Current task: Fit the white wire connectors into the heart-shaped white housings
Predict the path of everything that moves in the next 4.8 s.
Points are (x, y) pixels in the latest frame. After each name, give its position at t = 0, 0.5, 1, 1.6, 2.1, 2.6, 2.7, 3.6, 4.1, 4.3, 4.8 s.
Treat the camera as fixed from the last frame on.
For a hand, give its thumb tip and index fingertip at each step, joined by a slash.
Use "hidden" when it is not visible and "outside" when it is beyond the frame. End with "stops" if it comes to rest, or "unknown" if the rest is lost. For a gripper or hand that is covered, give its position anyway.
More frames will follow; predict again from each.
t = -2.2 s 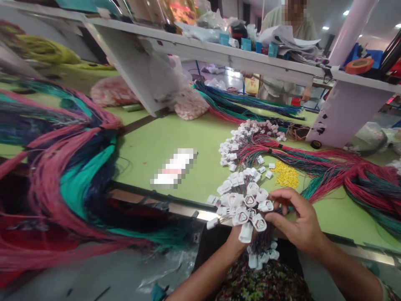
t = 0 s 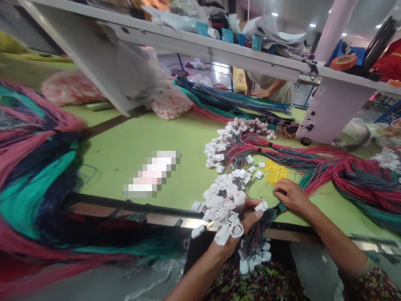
bundle of wires with white connectors: (224, 209) (224, 210) (223, 211) (221, 210) (221, 211) (223, 215) (222, 216) (222, 222) (226, 226) (229, 223) (222, 208)
white wired connector: (262, 207) (261, 207) (260, 206) (258, 203) (259, 204) (260, 205) (259, 205) (259, 207) (262, 210) (265, 209) (278, 269)
left hand: (261, 210)/(260, 205) (260, 210)/(260, 206) (259, 209)/(257, 205) (258, 208)/(256, 202) (259, 209)/(257, 202) (258, 211)/(256, 202) (258, 211)/(257, 202) (259, 212)/(259, 205) (264, 212)/(265, 208) (262, 213)/(265, 205) (253, 199)/(256, 197)
right hand: (275, 192)/(274, 196) (272, 194)/(270, 198) (270, 195)/(269, 198) (268, 193)/(268, 196) (267, 192)/(268, 196) (269, 207)/(264, 208) (268, 208)/(263, 208) (267, 207)/(263, 210) (264, 207)/(266, 208) (264, 212)/(262, 204) (276, 277)/(281, 278)

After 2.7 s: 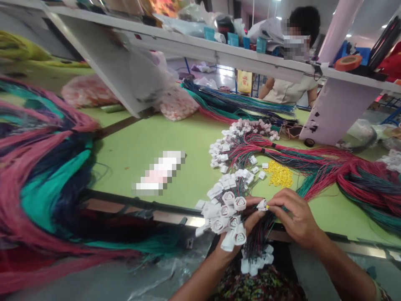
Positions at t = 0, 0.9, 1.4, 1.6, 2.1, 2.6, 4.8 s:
bundle of wires with white connectors: (226, 216) (225, 222) (229, 225) (232, 222) (226, 207) (230, 214) (227, 211)
white wired connector: (262, 205) (262, 208) (265, 210) (268, 210) (280, 271) hidden hidden
white wired connector: hidden hidden hidden hidden hidden (263, 197) (265, 208)
left hand: (261, 211)/(260, 202) (261, 212)/(262, 205) (267, 213)/(268, 208) (265, 214)/(268, 206) (256, 199)/(259, 197) (267, 215)/(264, 198) (263, 212)/(264, 208)
right hand: (271, 208)/(266, 208) (270, 208)/(266, 210) (267, 207)/(269, 209) (267, 212)/(265, 205) (279, 279)/(284, 280) (262, 200)/(260, 194) (282, 191)/(278, 193)

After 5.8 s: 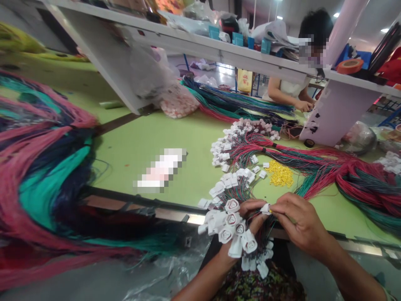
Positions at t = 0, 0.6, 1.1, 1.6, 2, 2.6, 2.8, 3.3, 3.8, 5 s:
bundle of wires with white connectors: (230, 223) (230, 224) (233, 223) (228, 209) (229, 221) (226, 208) (227, 208) (226, 207) (222, 212) (223, 218)
white wired connector: hidden hidden hidden hidden (272, 205) (265, 206) (265, 204) (263, 203) stops
left hand: (264, 214)/(264, 206) (263, 213)/(264, 206) (266, 214)/(268, 207) (261, 196)/(261, 195) (266, 217)/(267, 203) (262, 210)/(265, 203) (262, 208)/(264, 204) (262, 205)/(264, 202) (259, 208)/(259, 202) (259, 210)/(258, 201)
right hand: (276, 212)/(267, 212) (270, 209)/(269, 204) (270, 212)/(266, 204) (271, 265)/(271, 255) (275, 213)/(268, 207) (276, 185)/(271, 186) (272, 184)/(270, 187) (270, 182)/(269, 185) (270, 197)/(267, 201) (269, 203)/(264, 205)

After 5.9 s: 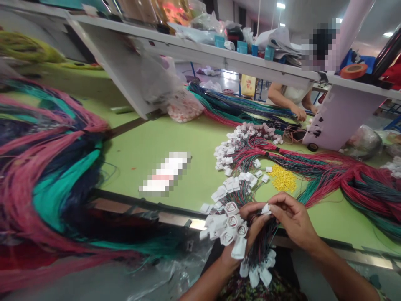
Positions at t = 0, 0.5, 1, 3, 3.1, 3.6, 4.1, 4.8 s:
bundle of wires with white connectors: (229, 225) (226, 205) (233, 209) (230, 211) (230, 211) (229, 211) stops
white wired connector: (267, 210) (280, 287) hidden hidden hidden hidden hidden hidden
left hand: (265, 214)/(265, 207) (256, 198)/(260, 198) unknown
right hand: (269, 208)/(267, 205) (279, 293)/(277, 292) (251, 219)/(251, 209) (286, 191)/(282, 191) (288, 190)/(284, 189) (284, 196)/(281, 197) (282, 196)/(282, 199) (280, 197)/(279, 199)

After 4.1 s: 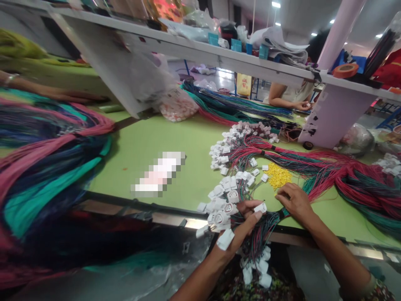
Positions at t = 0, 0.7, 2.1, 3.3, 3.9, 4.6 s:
bundle of wires with white connectors: (223, 210) (223, 211) (219, 228) (223, 231) (231, 210) (237, 219)
left hand: (260, 210)/(261, 206) (259, 212)/(261, 207) (259, 216)/(259, 209) (262, 217)/(263, 209) (260, 199)/(261, 197) (265, 220)/(271, 211)
right hand: (278, 194)/(278, 197) (276, 195)/(275, 197) (267, 213)/(263, 215) (263, 218)/(263, 209) (265, 262)/(264, 245) (262, 234)/(263, 223)

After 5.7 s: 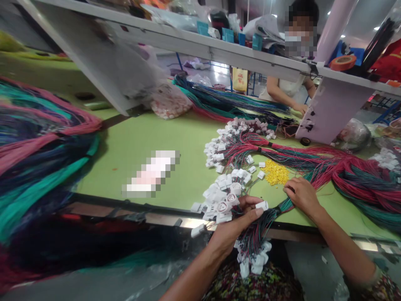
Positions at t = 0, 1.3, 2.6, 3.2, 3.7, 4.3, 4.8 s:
bundle of wires with white connectors: (221, 203) (217, 211) (213, 228) (215, 234) (220, 209) (229, 222) (226, 215)
white wired connector: (262, 206) (259, 206) (257, 212) (259, 212) (270, 279) hidden hidden
white wired connector: hidden hidden hidden hidden hidden (266, 210) (270, 222)
small yellow insert: hidden (269, 203) (262, 209) hidden hidden hidden hidden
left hand: (263, 209)/(261, 205) (258, 210)/(257, 206) (259, 217)/(256, 211) (259, 215)/(257, 210) (254, 198)/(259, 197) (271, 223)/(270, 207) (269, 225)/(269, 219)
right hand: (286, 187)/(286, 193) (270, 205)/(266, 204) (264, 212)/(262, 212) (264, 211)/(262, 207) (268, 281)/(267, 289) (271, 214)/(267, 207) (278, 213)/(274, 213)

